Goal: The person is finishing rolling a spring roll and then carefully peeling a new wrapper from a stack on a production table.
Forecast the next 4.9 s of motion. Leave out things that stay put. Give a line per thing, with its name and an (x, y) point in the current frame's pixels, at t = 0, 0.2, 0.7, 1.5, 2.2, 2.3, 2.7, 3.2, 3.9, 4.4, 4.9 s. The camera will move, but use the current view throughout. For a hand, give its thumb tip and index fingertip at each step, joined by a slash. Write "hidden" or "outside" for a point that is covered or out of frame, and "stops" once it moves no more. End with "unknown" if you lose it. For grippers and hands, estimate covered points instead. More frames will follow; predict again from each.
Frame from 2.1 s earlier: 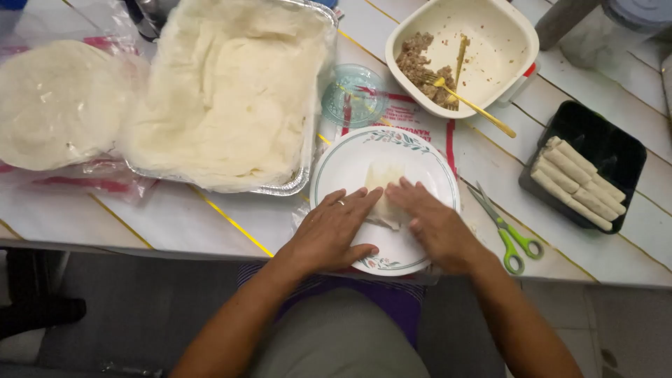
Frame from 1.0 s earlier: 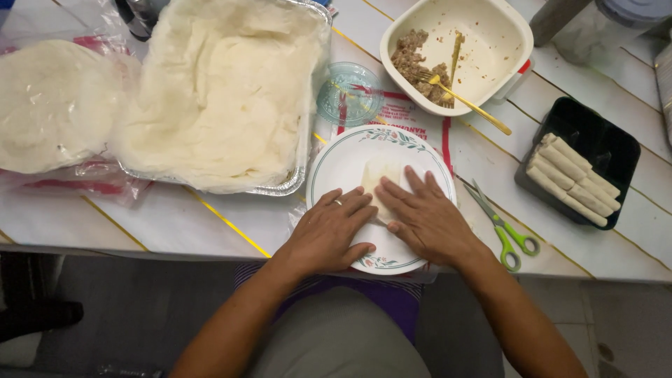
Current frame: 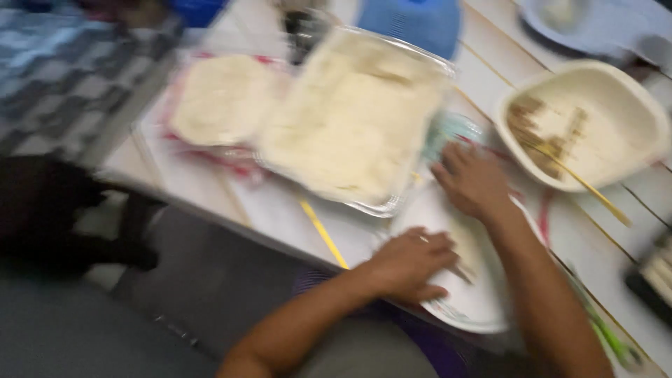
spring roll in pale wrapper: (463, 250) (489, 267) (507, 276) (413, 219) (411, 217) (411, 216) (411, 213) (411, 216) (409, 217) (404, 218) (398, 219)
left hand: (446, 296)/(456, 261) (465, 311)/(481, 276) (479, 316)/(499, 282) (400, 271)/(403, 234) (398, 269)/(406, 216) (397, 269)/(405, 216) (395, 269)/(406, 216) (395, 268)/(403, 230) (393, 262)/(396, 234) stops
right hand: (437, 176)/(438, 168) (472, 182)/(479, 173) (503, 212)/(506, 202) (415, 258)/(425, 236) (405, 249)/(416, 242) (402, 245)/(404, 238) (388, 242)/(393, 239) (410, 256)/(411, 235) (410, 256)/(412, 228) (412, 242)/(411, 204) (394, 230)/(389, 192)

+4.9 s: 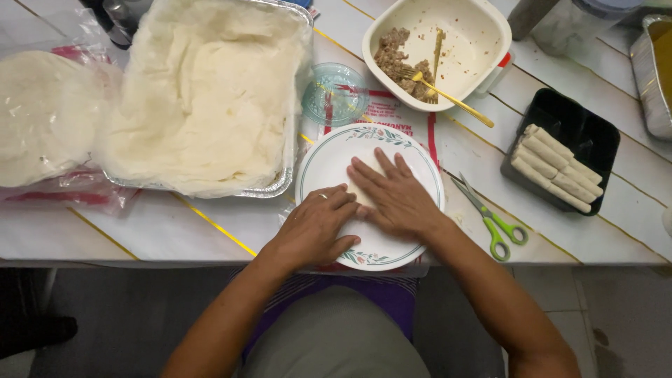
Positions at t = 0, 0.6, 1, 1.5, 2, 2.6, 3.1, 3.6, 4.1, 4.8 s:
spring roll in pale wrapper: (359, 196) (369, 193) (370, 192) (369, 191) (369, 187) stops
left hand: (360, 242)/(359, 212) (359, 241)/(360, 210) (355, 234)/(360, 202) (359, 218)/(358, 214) (357, 214)/(360, 205) (362, 207)/(363, 206) (361, 203)/(363, 201) (360, 204)/(365, 200) (361, 203)/(364, 201) (359, 204)/(365, 192)
right hand: (355, 208)/(348, 171) (378, 232)/(374, 213) (377, 222)/(372, 212) (376, 218)/(372, 210) (373, 211)/(369, 204) (374, 208)/(372, 201) (378, 207)/(374, 193) (382, 206)/(375, 196) (390, 213)/(388, 194) (384, 208)/(378, 201)

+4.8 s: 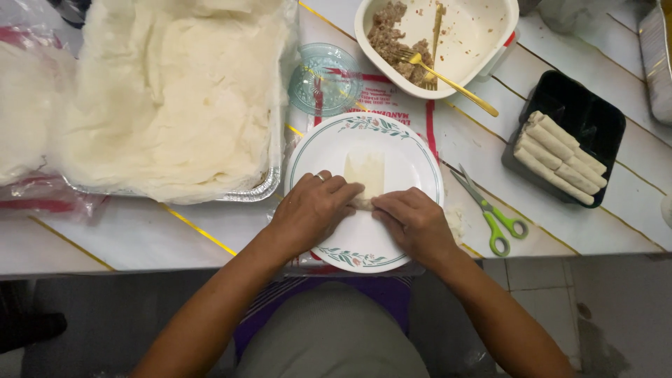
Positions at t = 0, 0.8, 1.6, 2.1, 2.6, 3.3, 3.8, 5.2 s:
right hand: (378, 209)/(373, 201) (375, 213)/(361, 198) (374, 209)/(362, 196) (380, 212)/(377, 192) (372, 209)/(366, 197) (369, 204)/(366, 196) (370, 202)/(366, 194) (375, 206)/(372, 186)

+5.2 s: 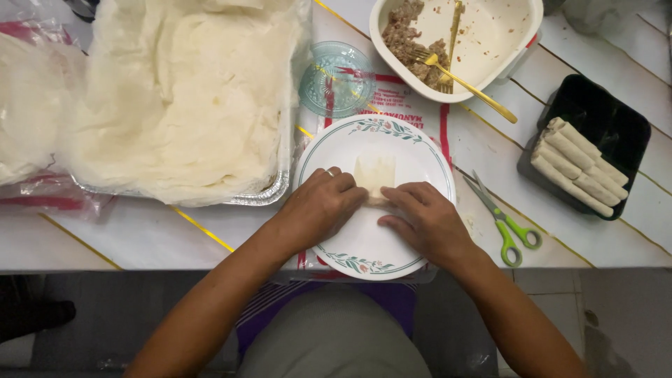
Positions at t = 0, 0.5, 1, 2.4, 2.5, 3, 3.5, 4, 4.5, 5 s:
left hand: (359, 200)/(361, 198) (360, 198)/(364, 197) (361, 195)/(367, 193) (349, 197)/(356, 184) (347, 201)/(353, 183) (351, 197)/(357, 189) (352, 195)/(355, 191) (353, 188)/(358, 186) (354, 182)/(362, 179) (354, 196)/(362, 184)
right hand: (385, 214)/(383, 193) (390, 209)/(385, 197) (382, 207)/(378, 194) (377, 203)/(373, 193) (378, 204)/(374, 194) (377, 203)/(373, 193) (380, 201)/(373, 188) (389, 195)/(379, 189) (383, 202)/(373, 187) (380, 196)/(372, 185)

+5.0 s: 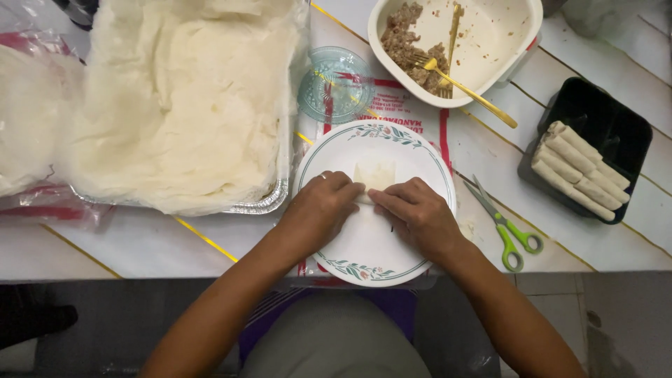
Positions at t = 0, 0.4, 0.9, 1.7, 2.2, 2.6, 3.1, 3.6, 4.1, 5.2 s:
right hand: (380, 203)/(371, 192) (394, 210)/(395, 193) (393, 206)/(392, 191) (392, 205)/(390, 195) (395, 205)/(393, 189) (392, 204)/(389, 193) (385, 203)/(378, 188) (382, 198)/(378, 189) (382, 198)/(375, 187) (385, 199)/(385, 185)

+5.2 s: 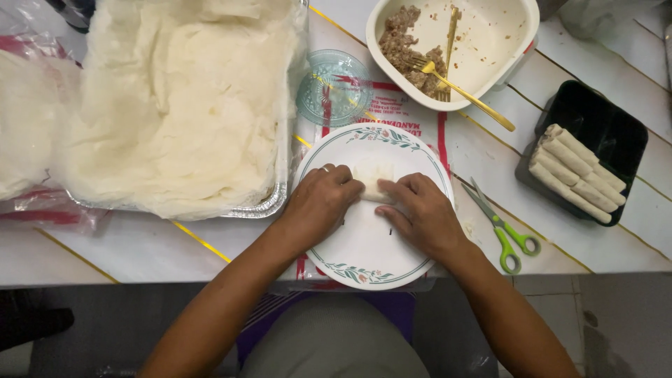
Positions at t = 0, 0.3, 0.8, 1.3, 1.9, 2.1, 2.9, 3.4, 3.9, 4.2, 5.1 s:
left hand: (356, 194)/(359, 193) (356, 191)/(360, 192) (360, 193)/(365, 188) (358, 191)/(365, 186) (357, 191)/(364, 186) (356, 190)/(368, 175) (358, 187)/(365, 184) (352, 190)/(361, 178) (350, 188)/(351, 183) (348, 186)/(351, 181) (350, 188)/(356, 178)
right hand: (384, 202)/(384, 188) (389, 201)/(386, 189) (393, 205)/(400, 186) (393, 201)/(400, 179) (392, 196)/(392, 187) (392, 196)/(391, 187) (388, 194)/(386, 177) (384, 190)/(379, 181) stops

